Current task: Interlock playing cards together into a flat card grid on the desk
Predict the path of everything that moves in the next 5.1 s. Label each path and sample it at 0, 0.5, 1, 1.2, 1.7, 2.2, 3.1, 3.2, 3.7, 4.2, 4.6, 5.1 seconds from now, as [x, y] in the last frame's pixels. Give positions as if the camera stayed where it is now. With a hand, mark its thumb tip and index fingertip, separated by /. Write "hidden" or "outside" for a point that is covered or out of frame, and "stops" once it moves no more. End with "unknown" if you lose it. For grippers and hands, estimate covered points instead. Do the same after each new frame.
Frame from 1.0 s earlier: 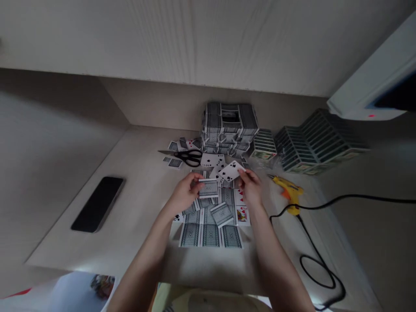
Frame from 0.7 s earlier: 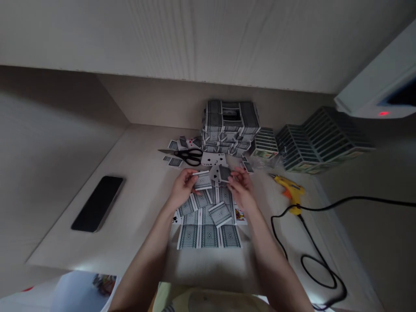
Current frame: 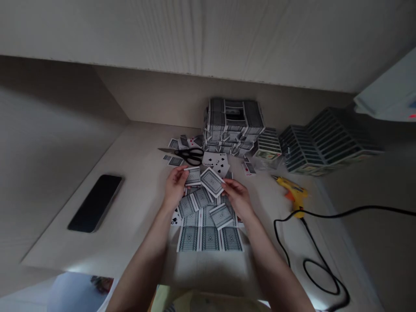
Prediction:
grey patterned playing card: [193, 176] [195, 179] [197, 180] [196, 181] [198, 184] hidden hidden hidden hidden hidden hidden hidden
grey-backed playing card with black pips: [213, 182] [215, 182] [216, 182] [215, 183] [212, 188] [211, 189] [208, 186] [207, 187] [205, 180] [203, 180] [206, 182] [206, 188]
grey patterned playing card: [221, 216] [221, 216] [221, 216] [221, 216] [221, 216] [221, 216] [221, 216] [222, 217] [228, 193] [227, 187] [228, 186] [224, 188]
left hand: [190, 172]/[188, 168] [193, 173]/[191, 170] [194, 174]/[191, 171] [195, 175]/[191, 172] [192, 175]/[196, 174] [203, 180]/[207, 178] [202, 182]/[204, 173] [201, 185]/[203, 171] [200, 181]/[197, 165] [198, 178]/[195, 165] [202, 180]/[203, 173] [203, 182]/[206, 179]
right hand: [223, 185]/[222, 181] [226, 181]/[225, 183] [225, 181]/[228, 182] [219, 184]/[223, 181] [218, 187]/[214, 181] [216, 187]/[213, 182] [222, 193]/[225, 188] [219, 212]/[222, 199] [226, 196]/[229, 192] [226, 189]/[228, 182] [226, 188]/[230, 178] [222, 192]/[224, 180]

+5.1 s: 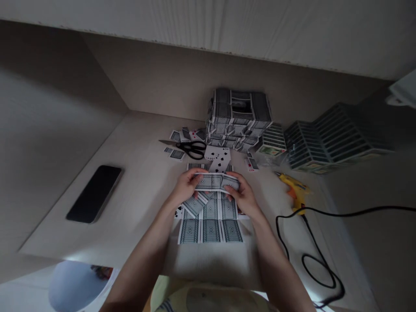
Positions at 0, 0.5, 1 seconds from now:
grey patterned playing card: [227, 183] [225, 189] [221, 192]
right hand: [225, 187]/[227, 175] [223, 192]/[222, 180] [218, 195]/[218, 182]

